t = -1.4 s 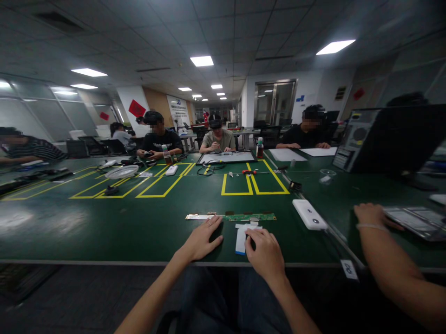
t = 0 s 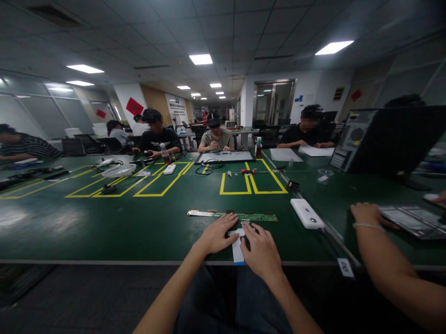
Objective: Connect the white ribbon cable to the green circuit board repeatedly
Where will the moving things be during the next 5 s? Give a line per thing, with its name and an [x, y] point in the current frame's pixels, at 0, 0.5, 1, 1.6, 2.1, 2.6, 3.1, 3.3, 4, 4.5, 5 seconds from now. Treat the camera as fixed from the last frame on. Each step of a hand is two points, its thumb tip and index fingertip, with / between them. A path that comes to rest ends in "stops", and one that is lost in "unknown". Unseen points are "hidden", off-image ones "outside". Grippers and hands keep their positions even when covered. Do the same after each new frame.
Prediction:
long green circuit board: [232, 215] [232, 216] [231, 217] [231, 217] [231, 217] [230, 218] [230, 217] [231, 218] [186, 214] [84, 242] [85, 243]
white ribbon cable: [238, 243] [237, 243] [236, 242] [236, 242] [235, 242] [235, 243] [235, 243] [235, 243] [202, 225] [117, 231] [117, 232]
right hand: [245, 239]/[241, 225] [245, 238]/[242, 225] [244, 238]/[241, 224] [244, 237]/[242, 223] [245, 237]/[241, 225] [246, 237]/[240, 224] [252, 238]/[244, 236] stops

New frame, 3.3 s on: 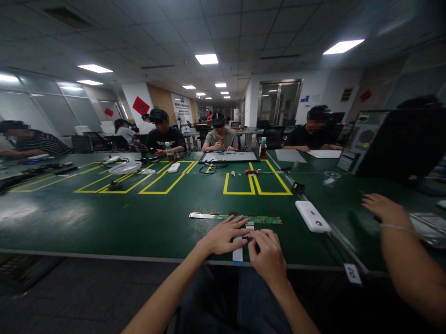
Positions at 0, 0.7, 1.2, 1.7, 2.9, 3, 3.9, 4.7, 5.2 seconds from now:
long green circuit board: [236, 218] [191, 213] [92, 236] [94, 238] [95, 232] [95, 232] [95, 232] [95, 232] [154, 222]
white ribbon cable: [238, 243] [206, 224] [122, 227] [123, 228] [175, 224] [193, 226] [240, 237] [239, 240] [239, 240]
left hand: [247, 244]/[255, 231] [209, 220]/[213, 212] [122, 224]/[124, 218] [117, 224]/[117, 219] [186, 239]/[185, 227] [199, 248]/[202, 229] [241, 265]/[254, 246] [137, 226]/[124, 218] unknown

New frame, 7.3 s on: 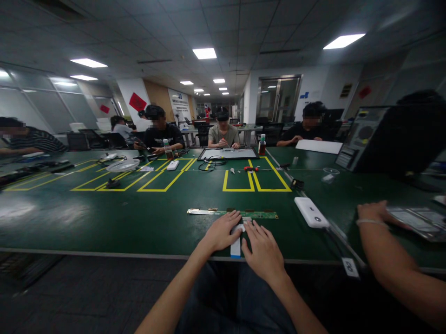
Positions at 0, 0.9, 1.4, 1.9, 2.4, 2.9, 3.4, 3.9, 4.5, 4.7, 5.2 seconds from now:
long green circuit board: [232, 213] [233, 214] [233, 214] [232, 214] [232, 214] [218, 212] [107, 226] [97, 229] [98, 225] stops
white ribbon cable: [236, 238] [235, 238] [236, 237] [235, 237] [236, 238] [229, 232] [134, 223] [127, 221] [133, 222] [138, 218] [229, 225]
left hand: [242, 230]/[244, 216] [241, 229]/[245, 217] [241, 229]/[245, 217] [242, 229]/[245, 216] [245, 236]/[252, 224] [235, 226]/[240, 216] [136, 217]/[137, 210] [125, 217]/[124, 213] [133, 218]/[131, 210] [145, 221]/[144, 221] [230, 241]/[241, 226]
right hand: [246, 239]/[243, 224] [245, 239]/[243, 223] [246, 236]/[243, 221] [247, 235]/[250, 215] [249, 235]/[258, 215] [251, 234]/[258, 215] stops

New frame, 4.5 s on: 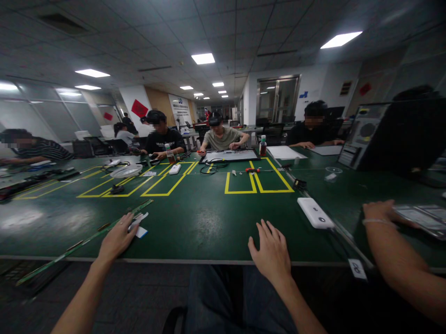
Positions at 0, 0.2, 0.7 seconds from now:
white ribbon cable: [137, 226] [142, 223] [232, 227]
left hand: [138, 223]/[135, 215] [149, 225]/[148, 225] [233, 244]/[244, 229]

